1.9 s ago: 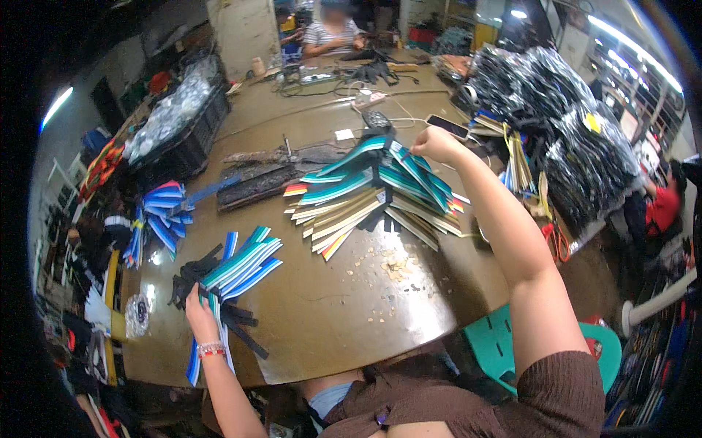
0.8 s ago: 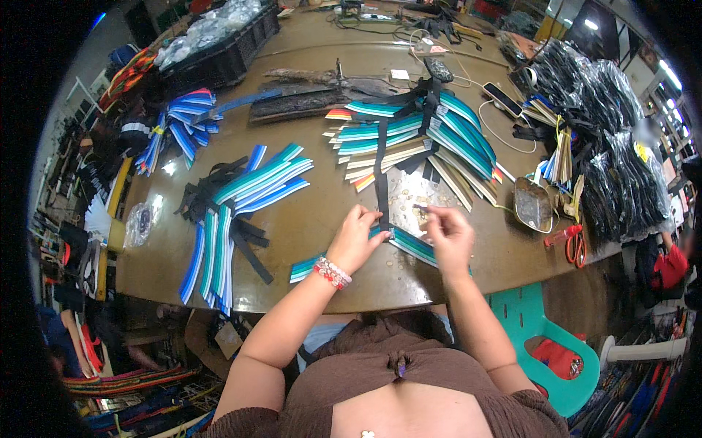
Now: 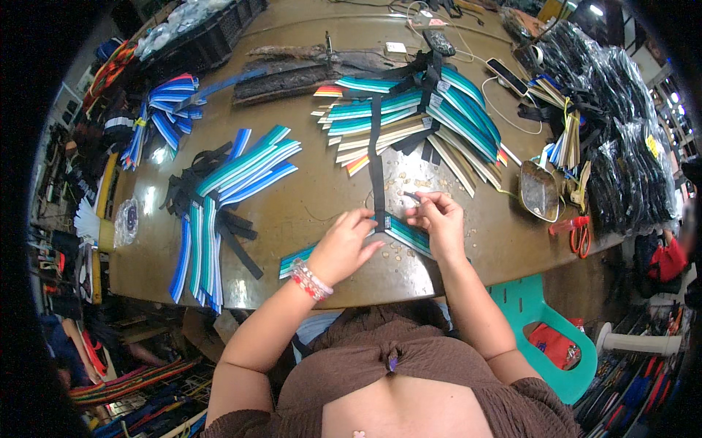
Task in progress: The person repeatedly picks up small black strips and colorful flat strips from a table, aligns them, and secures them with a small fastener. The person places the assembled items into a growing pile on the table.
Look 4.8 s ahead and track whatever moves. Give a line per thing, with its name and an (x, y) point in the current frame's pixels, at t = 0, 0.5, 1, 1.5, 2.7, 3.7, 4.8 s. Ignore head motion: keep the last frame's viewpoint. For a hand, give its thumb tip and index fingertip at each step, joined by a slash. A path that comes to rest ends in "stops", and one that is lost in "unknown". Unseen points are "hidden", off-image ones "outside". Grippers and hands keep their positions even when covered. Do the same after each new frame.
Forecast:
teal striped sandal strap with black strip: (381, 221) (381, 221) (382, 222) (422, 192) (367, 206) stops
small dark stick tool: (411, 196) (388, 231) (514, 196) (549, 224) (412, 189) stops
left hand: (376, 235)/(372, 227) (366, 231)/(364, 226) (371, 234)/(368, 232) (403, 194)/(406, 188) (365, 219)/(366, 214) stops
right hand: (417, 202)/(411, 199) (394, 237)/(394, 229) (516, 203)/(518, 195) (551, 229)/(563, 228) (420, 193)/(417, 185) (426, 192)/(423, 183) (426, 193)/(421, 185)

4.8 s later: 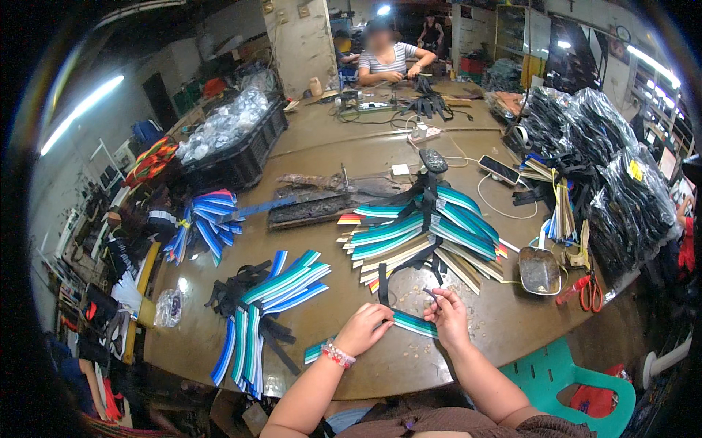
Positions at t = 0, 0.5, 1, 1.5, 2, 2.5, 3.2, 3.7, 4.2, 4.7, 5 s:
small dark stick tool: (429, 293) (423, 295) (558, 285) (547, 292) (404, 313) (402, 314) (397, 303) (394, 302) (409, 289) (414, 293) (405, 297)
left hand: (391, 325)/(390, 320) (390, 324)/(390, 319) (390, 324)/(389, 320) (388, 321)/(386, 318) (385, 317)/(382, 316) (382, 314)/(381, 311) (383, 299)/(379, 300) (381, 299)/(377, 300) (390, 318)/(389, 318) (383, 327)/(370, 313) (381, 328)/(368, 313)
right hand: (439, 298)/(434, 291) (433, 299)/(428, 293) (556, 289)/(558, 289) (544, 296)/(549, 295) (413, 317)/(413, 312) (413, 314)/(410, 310) (403, 306)/(404, 301) (399, 307)/(400, 302) (417, 294)/(413, 289) (421, 296)/(417, 290) (411, 301)/(411, 300)

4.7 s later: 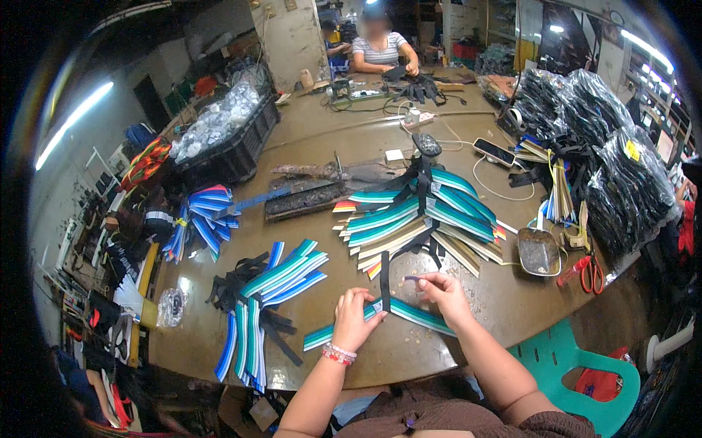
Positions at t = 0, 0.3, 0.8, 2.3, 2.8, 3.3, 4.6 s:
teal striped sandal strap with black strip: (386, 303) (385, 303) (385, 302) (421, 189) stops
small dark stick tool: (412, 278) (404, 283) (397, 291) hidden (466, 235) (470, 256) (470, 260)
left hand: (383, 314)/(369, 300) (381, 314)/(367, 300) (382, 314)/(368, 300) (355, 297)/(347, 282) (381, 386)/(387, 361) unknown
right hand: (420, 281)/(416, 275) (410, 286)/(410, 285) (404, 295)/(406, 291) (426, 185)/(421, 183) (475, 234)/(468, 230) (475, 260)/(472, 257) (475, 263)/(473, 261)

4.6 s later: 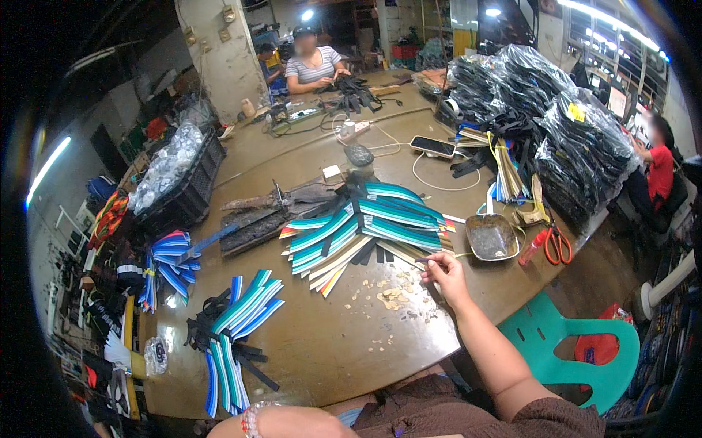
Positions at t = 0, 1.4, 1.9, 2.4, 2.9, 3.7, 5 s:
teal striped sandal strap with black strip: (214, 332) (214, 333) (212, 335) (211, 333) (211, 311) (364, 320) (366, 319)
small dark stick tool: (422, 260) (504, 258) (511, 254) (507, 254) (506, 258) (517, 246) (371, 308)
left hand: outside (225, 342)/(210, 332) (216, 350)/(215, 340) (219, 345)/(205, 334) (216, 325)/(203, 316) (348, 310)/(349, 304) (356, 310)/(352, 310)
right hand: (429, 261)/(426, 259) (505, 262)/(515, 259) (510, 256)/(518, 251) (508, 258)/(515, 253) (507, 262)/(514, 257) (511, 254)/(522, 244) (380, 308)/(378, 302)

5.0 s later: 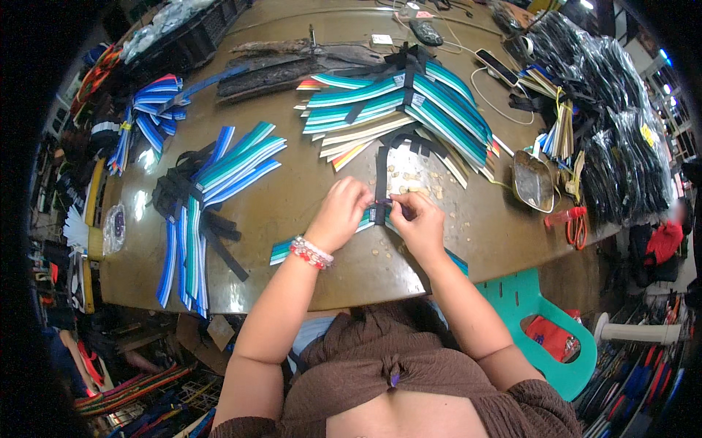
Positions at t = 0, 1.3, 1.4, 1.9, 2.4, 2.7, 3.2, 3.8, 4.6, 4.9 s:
small dark stick tool: (385, 203) (384, 200) (384, 200) (390, 211) (400, 200) (556, 211) (534, 209) (394, 198) (396, 214) (386, 225)
left hand: (369, 199)/(362, 198) (368, 199)/(363, 197) (364, 193)/(359, 193) (368, 219)/(365, 214) (367, 216)/(364, 211) (393, 230)/(406, 217) (345, 217)/(352, 225) (377, 206)/(374, 201) (376, 234)/(375, 223) (371, 226)/(368, 221)
right hand: (396, 205)/(395, 198) (393, 204)/(393, 197) (392, 203)/(391, 197) (399, 212)/(400, 210) (416, 208)/(413, 199) (549, 217)/(559, 209) (541, 218)/(553, 216) (405, 204)/(401, 196) (408, 217)/(403, 211) (398, 232)/(395, 224)

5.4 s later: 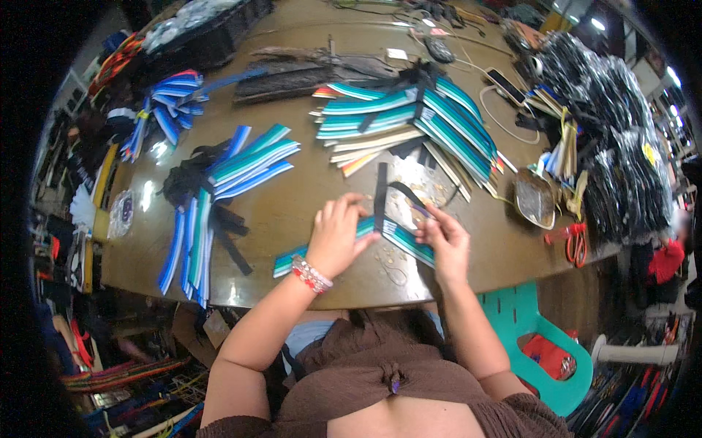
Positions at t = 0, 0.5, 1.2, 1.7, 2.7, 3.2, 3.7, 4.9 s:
teal striped sandal strap with black strip: (378, 223) (422, 91) (417, 97) stops
teal striped sandal strap with black strip: (206, 184) (207, 182) (355, 146) (385, 227) (385, 227) (386, 227) (384, 226) (385, 219)
small dark stick tool: (423, 206) (480, 217) (535, 230) (444, 197) (388, 220) (407, 201) (387, 236) (516, 197)
left hand: (373, 232)/(362, 218) (215, 199)/(204, 180) (343, 184)/(340, 165) (374, 229)/(372, 209) (366, 213)/(361, 211) (358, 221)/(356, 204) (373, 237)/(372, 231) (345, 212)/(357, 217)
right hand: (422, 224)/(418, 216) (448, 105)/(448, 100) (536, 234)/(545, 233) (449, 214)/(449, 201) (397, 227)/(396, 218) (415, 206)/(409, 201) (400, 243)/(398, 234) (517, 213)/(520, 200)

